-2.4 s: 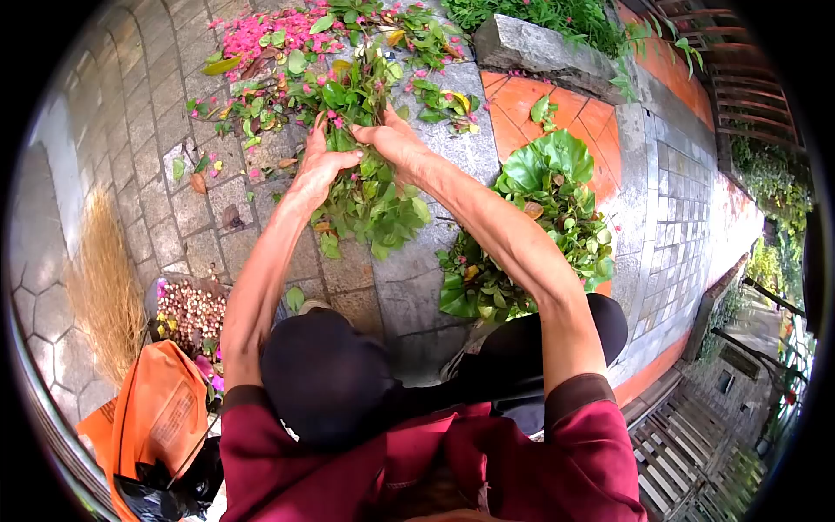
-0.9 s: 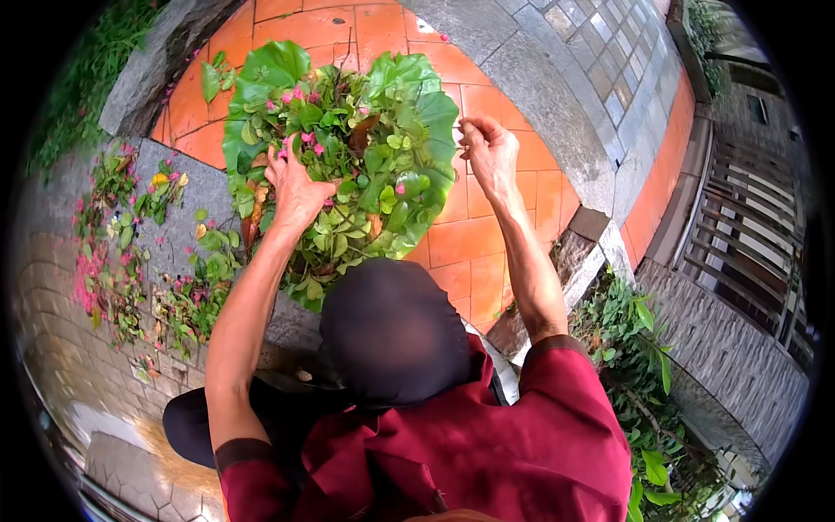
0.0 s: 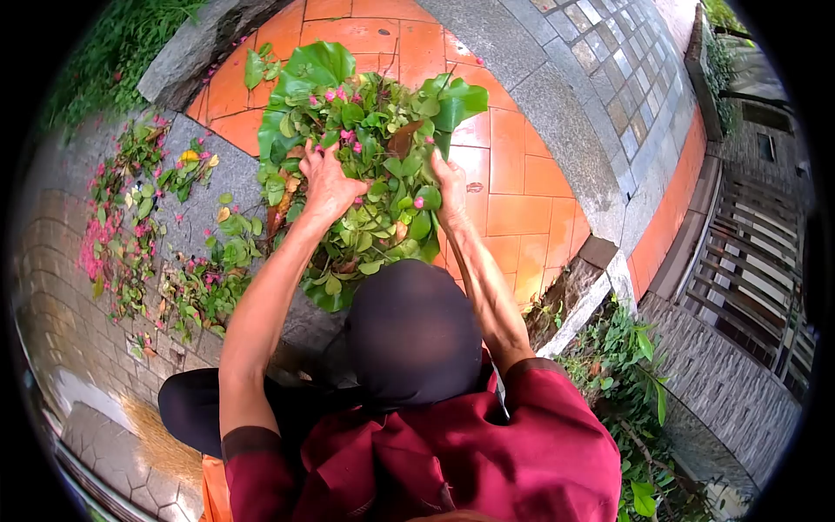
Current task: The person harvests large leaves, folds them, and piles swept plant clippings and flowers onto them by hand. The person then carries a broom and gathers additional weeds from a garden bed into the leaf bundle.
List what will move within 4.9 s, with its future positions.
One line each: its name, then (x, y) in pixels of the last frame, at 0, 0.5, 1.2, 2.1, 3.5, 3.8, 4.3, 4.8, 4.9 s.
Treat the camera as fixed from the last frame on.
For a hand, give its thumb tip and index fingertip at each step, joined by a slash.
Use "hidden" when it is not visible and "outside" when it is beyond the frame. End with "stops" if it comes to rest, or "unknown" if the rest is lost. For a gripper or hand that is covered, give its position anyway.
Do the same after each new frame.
large leaves piled with plant clippings: (369, 167) (344, 162) (338, 174) (353, 205) hidden hidden hidden outside outside
left hand: (369, 188)/(334, 142) (353, 186)/(328, 133) (279, 143)/(261, 149) (319, 182)/(315, 144) unknown
right hand: (432, 151)/(423, 141) (337, 159)/(385, 121) (343, 160)/(384, 126) (359, 162)/(408, 126) unknown

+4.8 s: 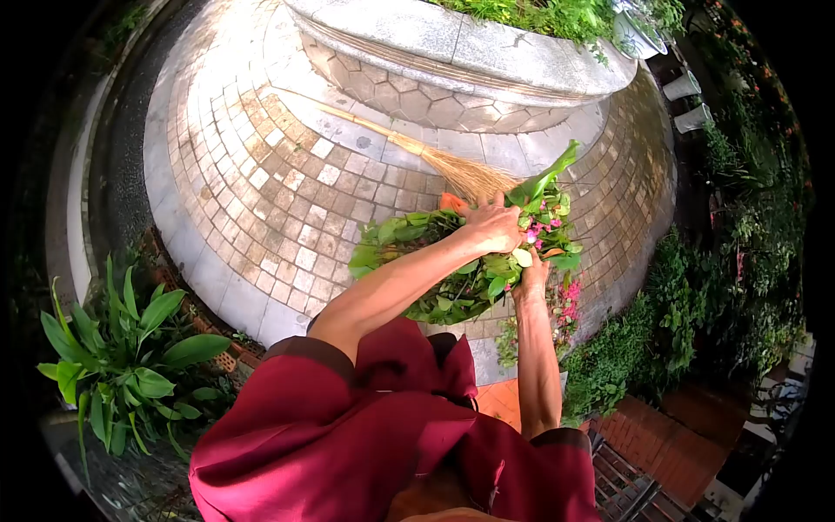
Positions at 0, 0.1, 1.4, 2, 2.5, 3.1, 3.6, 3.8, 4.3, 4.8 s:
large leaves piled with plant clippings: (463, 261) (436, 218) outside (392, 6) outside outside stops
straw broom with bamboo handle: (417, 149) (417, 149) (417, 149) (417, 149) (417, 149) (417, 149) (417, 149) (414, 157) (386, 154) (430, 148)
left hand: (527, 243)/(514, 216) (493, 180)/(477, 159) outside outside outside outside (423, 27)/(430, 26) (387, 112)/(394, 111) (373, 131)/(378, 127) (400, 95)/(403, 92)
right hand: (532, 246)/(545, 255) (500, 194)/(518, 202) outside outside outside outside/(412, 4) (374, 139)/(376, 147) (366, 155)/(364, 156) (361, 153)/(358, 153) (372, 136)/(373, 137)

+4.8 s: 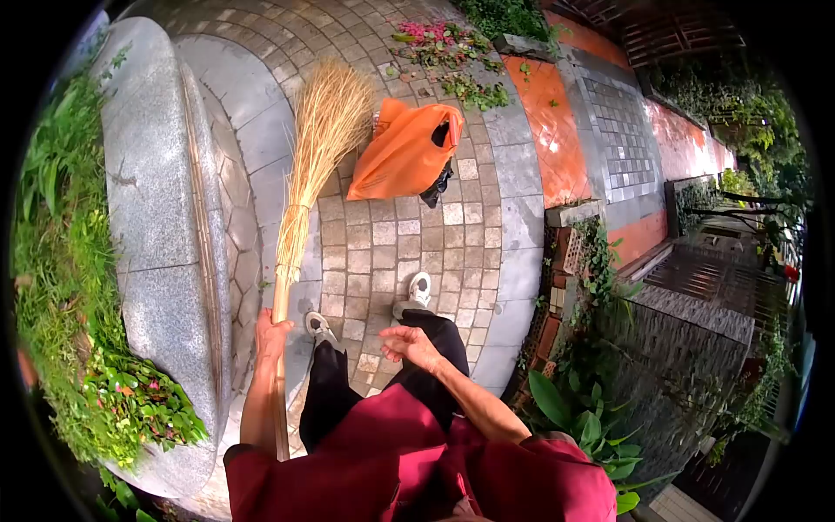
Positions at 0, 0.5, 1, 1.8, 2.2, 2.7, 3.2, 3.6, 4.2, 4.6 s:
straw broom with bamboo handle: (295, 235) (427, 91) (600, 51) (669, 177) (615, 128) (603, 104) (612, 120) (608, 82) (561, 31) outside
dustpan with orange bag on its handle: (407, 150) (407, 150) (407, 150) (406, 147) (411, 146) (415, 138) (416, 123) (416, 65) (373, 8) outside
left hand: (289, 324)/(279, 319) (400, 274)/(409, 234) (698, 67)/(705, 74) (429, 144)/(406, 131) (432, 138)/(412, 136) (440, 118)/(424, 127) (436, 92)/(431, 94) (445, 26)/(438, 27) outside outside
right hand: (387, 341)/(380, 336) (570, 229)/(551, 194) (651, 65)/(630, 65) (674, 182)/(661, 175) (622, 126)/(609, 127) (613, 109)/(598, 107) (619, 126)/(604, 126) (624, 92)/(605, 92) (570, 34)/(561, 40) (559, 14)/(557, 32)

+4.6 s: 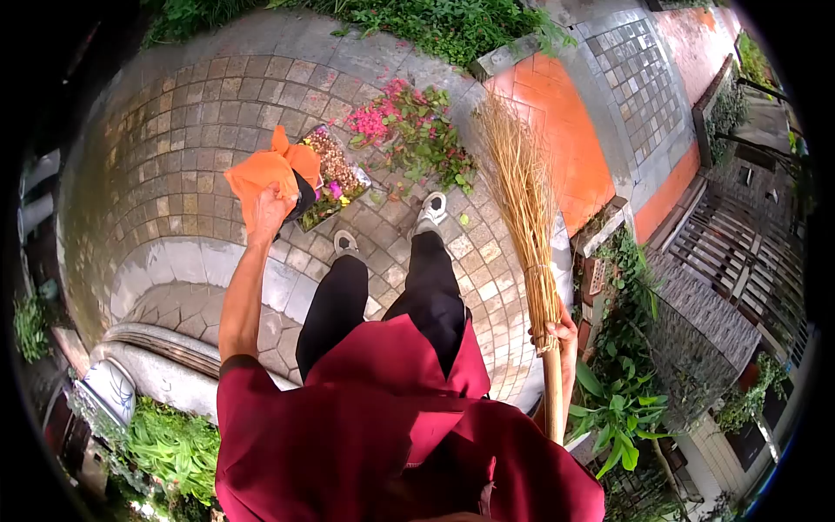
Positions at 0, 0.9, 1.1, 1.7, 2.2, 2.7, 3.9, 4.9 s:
straw broom with bamboo handle: (543, 300) (453, 273) (410, 230) (420, 208) (455, 190) (458, 169) (437, 187) (325, 140)
dustpan with orange bag on its handle: (290, 174) (371, 45) (378, 33) (366, 27) (358, 23) (354, 23) (357, 17) outside
left hand: (295, 198)/(285, 194) (360, 49)/(356, 36) (367, 39)/(365, 28) (345, 41)/(347, 27) (347, 41)/(348, 28) (347, 37)/(349, 25) (346, 34)/(345, 23) outside
right hand: (549, 330)/(552, 297) (452, 291)/(455, 277) (401, 248)/(417, 240) (399, 238)/(433, 224) (457, 197)/(460, 199) (460, 160)/(462, 167) (453, 176)/(445, 177) (312, 147)/(351, 141)

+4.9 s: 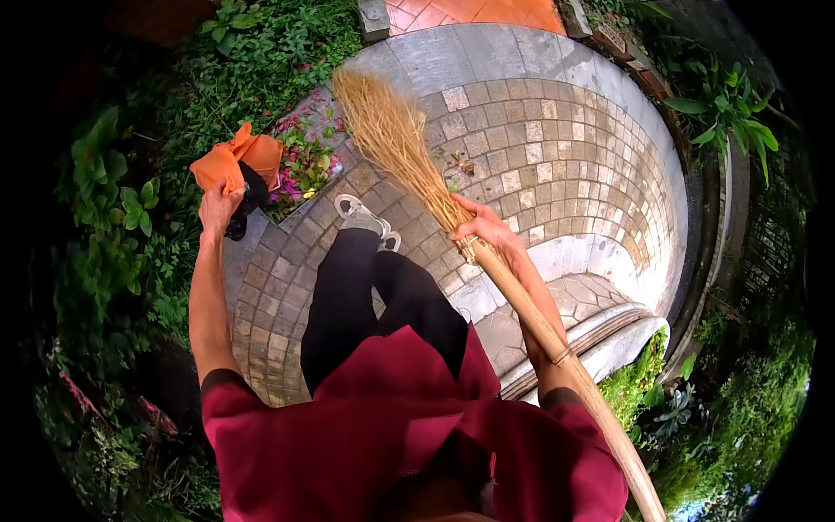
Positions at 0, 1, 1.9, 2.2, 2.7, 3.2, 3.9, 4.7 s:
straw broom with bamboo handle: (454, 219) (414, 339) (425, 274) (497, 306) (375, 303) (410, 442) (316, 334) (441, 438)
dustpan with orange bag on its handle: (257, 163) (262, 172) (257, 165) (253, 165) (224, 176) (202, 238) (155, 354) (173, 352)
left hand: (242, 190)/(229, 187) (237, 196)/(221, 187) (236, 198)/(221, 194) (239, 198)/(223, 192) (238, 206)/(227, 202) (193, 273)/(189, 265) (150, 405)/(149, 405) (134, 406)/(140, 414)
right hand: (463, 235)/(459, 196) (420, 365)/(426, 328) (439, 295)/(432, 257) (500, 335)/(505, 290) (384, 333)/(378, 286) (424, 499)/(437, 434) (326, 339)/(322, 313) (436, 450)/(440, 422)

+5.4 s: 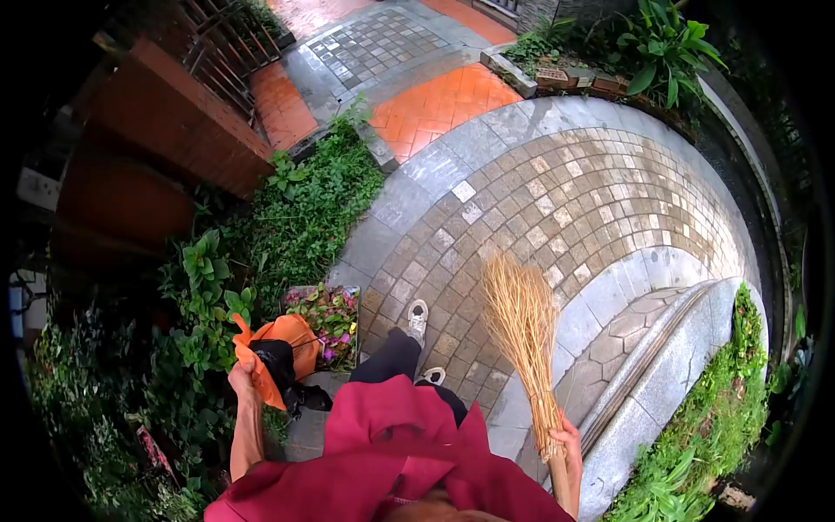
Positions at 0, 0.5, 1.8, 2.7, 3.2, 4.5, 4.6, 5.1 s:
straw broom with bamboo handle: (544, 411) (608, 385) (757, 246) hidden hidden hidden hidden hidden
dustpan with orange bag on its handle: (290, 346) (370, 223) (642, 117) (743, 193) (784, 225) (786, 305) stops
left hand: (247, 351)/(250, 356) (334, 206)/(338, 211) (654, 95)/(653, 94) (758, 174)/(758, 174) unknown
right hand: (551, 433)/(553, 408) (638, 403)/(628, 392) (755, 264)/(758, 265) unknown

